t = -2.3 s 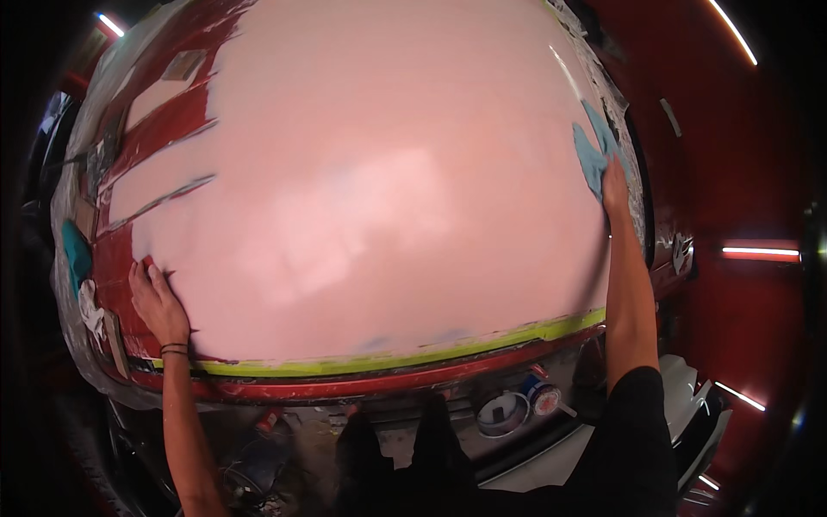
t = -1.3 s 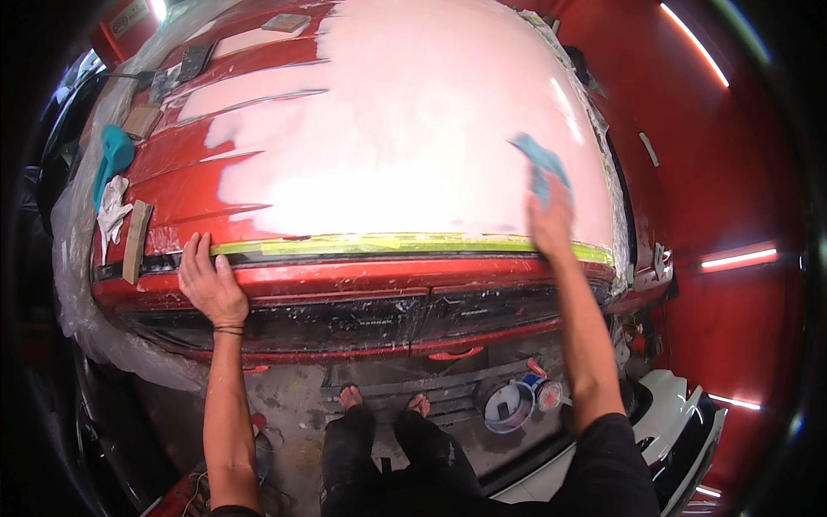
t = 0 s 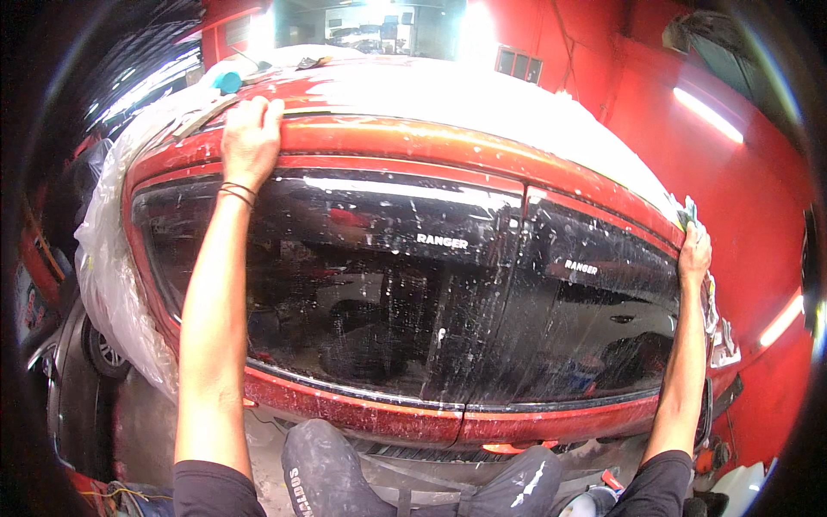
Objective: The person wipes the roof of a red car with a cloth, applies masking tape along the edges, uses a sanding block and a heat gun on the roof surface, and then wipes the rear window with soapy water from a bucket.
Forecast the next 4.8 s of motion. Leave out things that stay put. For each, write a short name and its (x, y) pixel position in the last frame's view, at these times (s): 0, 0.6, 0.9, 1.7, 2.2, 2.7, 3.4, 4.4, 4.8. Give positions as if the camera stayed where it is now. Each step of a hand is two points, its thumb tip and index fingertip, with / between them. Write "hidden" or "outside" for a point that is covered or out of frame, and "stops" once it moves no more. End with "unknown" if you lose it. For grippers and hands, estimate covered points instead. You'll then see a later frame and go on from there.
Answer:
light blue cloth: (690, 213) (638, 194) (622, 197) (624, 207) (621, 205) (624, 205) (619, 193) stops
right hand: (692, 224)/(695, 223) (612, 169)/(627, 171) (590, 166)/(610, 156) (581, 168)/(597, 161) (578, 166)/(591, 158) (582, 167)/(596, 161) (589, 169)/(604, 166) stops

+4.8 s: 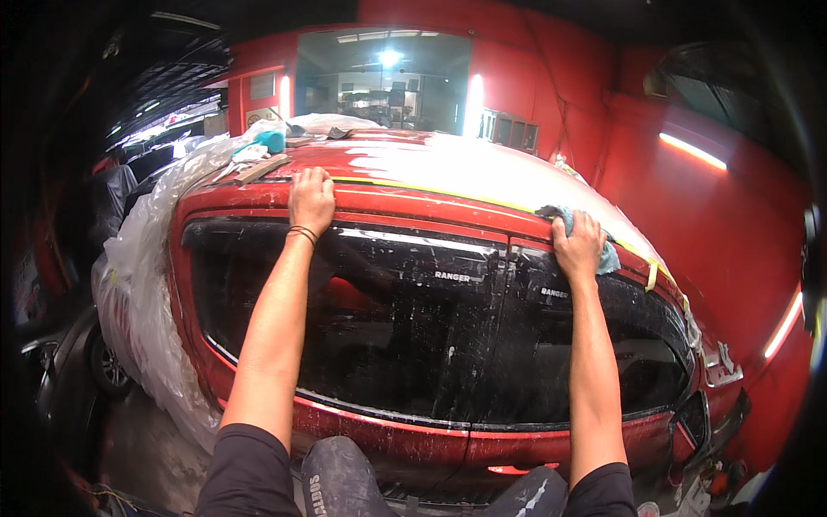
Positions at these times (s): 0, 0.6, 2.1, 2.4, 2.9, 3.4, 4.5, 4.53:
light blue cloth: (585, 239) (584, 239) (486, 192) (465, 173) (469, 161) (587, 204) (433, 176) (416, 174)
left hand: (328, 180)/(325, 179) (317, 175)/(317, 177) (379, 166)/(371, 156) (404, 162)/(384, 158) (391, 167)/(373, 157) (380, 167)/(363, 159) (369, 143)/(360, 155) (368, 144)/(363, 157)
right hand: (559, 221)/(574, 215) (555, 220)/(572, 211) (467, 200)/(483, 187) (426, 177)/(439, 166) (454, 156)/(460, 150) (581, 194)/(593, 198) (396, 176)/(402, 164) (391, 178)/(395, 167)

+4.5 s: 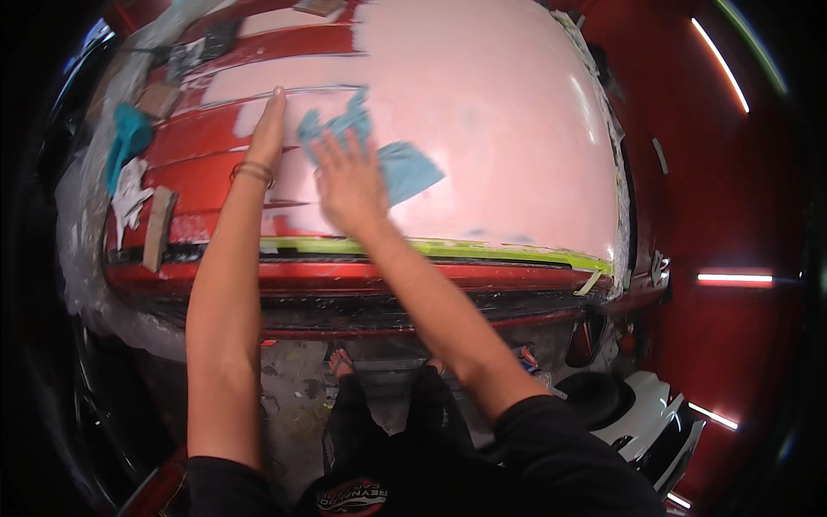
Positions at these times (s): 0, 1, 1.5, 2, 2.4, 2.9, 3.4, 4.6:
light blue cloth: (368, 151) (325, 400) (322, 419) (337, 419) (451, 427) (512, 448) (503, 447) (472, 436)
left hand: (288, 103)/(287, 99) (311, 404)/(319, 398) (327, 431)/(320, 417) (311, 424)/(334, 404) (438, 435)/(455, 423) (478, 464)/(505, 456) (490, 444)/(508, 436) (467, 429)/(476, 422)
right hand: (335, 171)/(336, 140) (347, 425)/(351, 405) (338, 431)/(329, 414) (356, 431)/(356, 407) (461, 435)/(445, 427) (524, 447)/(511, 434) (484, 457)/(502, 440) (468, 442)/(480, 437)

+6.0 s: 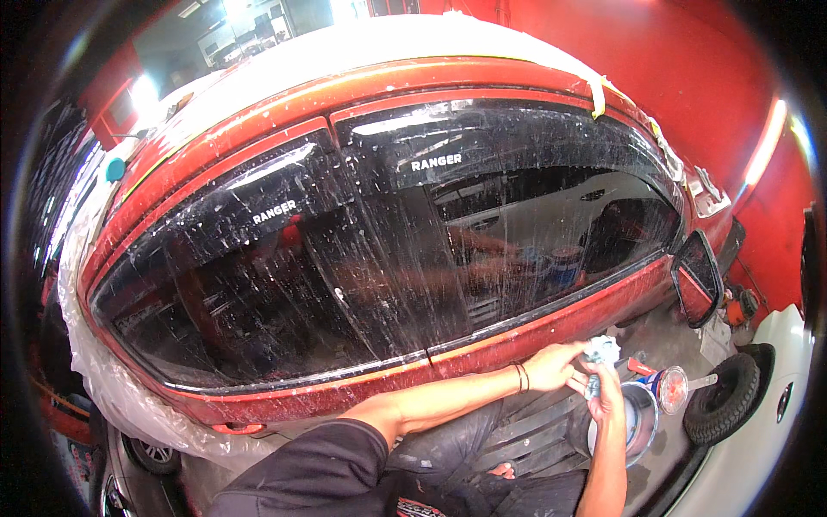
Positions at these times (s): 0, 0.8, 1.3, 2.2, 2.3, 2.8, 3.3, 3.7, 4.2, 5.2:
light blue cloth: (600, 357) (561, 376) (565, 367) (548, 365) (549, 363) (552, 360) (548, 362) (563, 347) (580, 368) (264, 104)
left hand: (570, 366)/(586, 342) (553, 373)/(550, 371) (556, 379)/(553, 370) (546, 360)/(538, 357) (547, 358)/(539, 357) (545, 357)/(539, 356) (541, 356)/(538, 351) (545, 351)/(544, 356) (549, 365)/(550, 362) (266, 107)/(264, 85)
right hand: (590, 364)/(588, 353) (548, 386)/(558, 382) (562, 373)/(571, 363) (539, 387)/(554, 358) (539, 388)/(558, 361) (545, 379)/(561, 362) (564, 364)/(562, 360) (612, 341)/(606, 342) (597, 338)/(590, 330) (611, 92)/(619, 105)

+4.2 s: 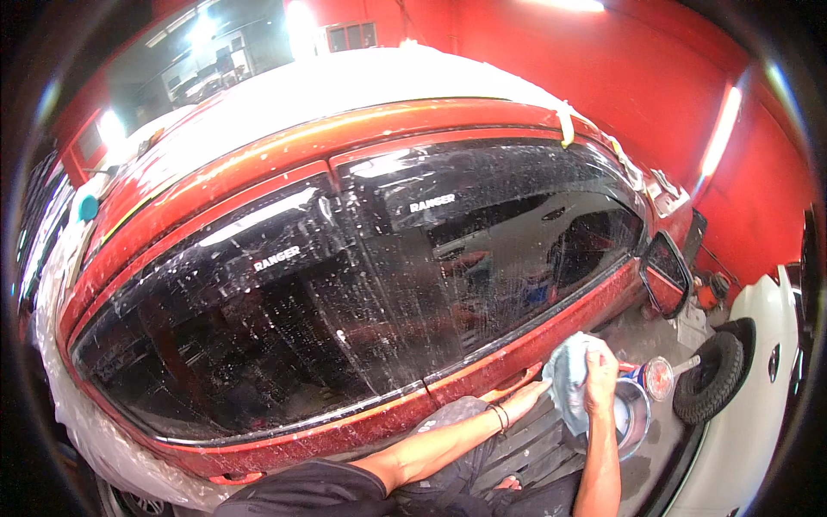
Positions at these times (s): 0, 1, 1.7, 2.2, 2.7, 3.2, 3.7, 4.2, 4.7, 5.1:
light blue cloth: (571, 375) (262, 144) (259, 146) (307, 129) (557, 111) (488, 113) (232, 159) (557, 121) (227, 155) (94, 283)
strip of yellow masking tape: (566, 125) (568, 128) (630, 115) (624, 190) stops
left hand: (541, 378)/(540, 375) (265, 147)/(261, 124) (263, 150)/(258, 126) (326, 143)/(309, 113) (588, 142)/(578, 117) (496, 138)/(509, 111) (253, 186)/(257, 149) (572, 147)/(582, 130) (261, 167)/(251, 139) (96, 290)/(87, 280)
right hand: (585, 345)/(577, 339) (580, 122)/(586, 132) (645, 96)/(640, 101) (600, 350)/(603, 347) (590, 371)/(592, 376) (592, 371)/(593, 377) (587, 373)/(590, 377) (586, 373)/(589, 375) (591, 369)/(602, 372) (586, 371)/(598, 369)

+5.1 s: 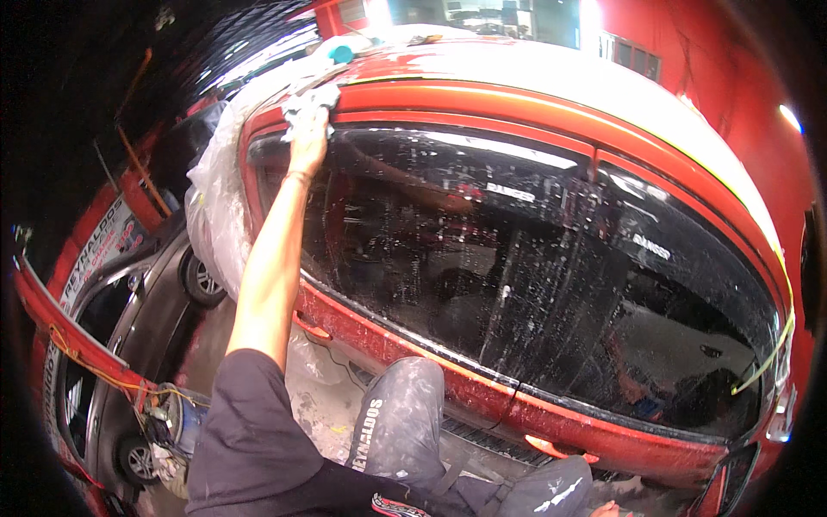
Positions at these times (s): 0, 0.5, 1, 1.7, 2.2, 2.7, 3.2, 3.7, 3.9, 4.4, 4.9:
light blue cloth: (311, 110) (605, 177) (675, 223) (436, 159) (381, 189) (530, 253) (676, 357) (427, 264) (418, 270) (472, 330) (516, 286)
left hand: (312, 116)/(305, 104) (651, 232)/(642, 191) (679, 279)/(698, 249) (455, 159)/(442, 139) (389, 185)/(367, 152) (550, 279)/(533, 231) (655, 395)/(677, 379) (428, 273)/(405, 234) (434, 275)/(394, 241) (504, 355)/(484, 318) (542, 332)/(547, 292)

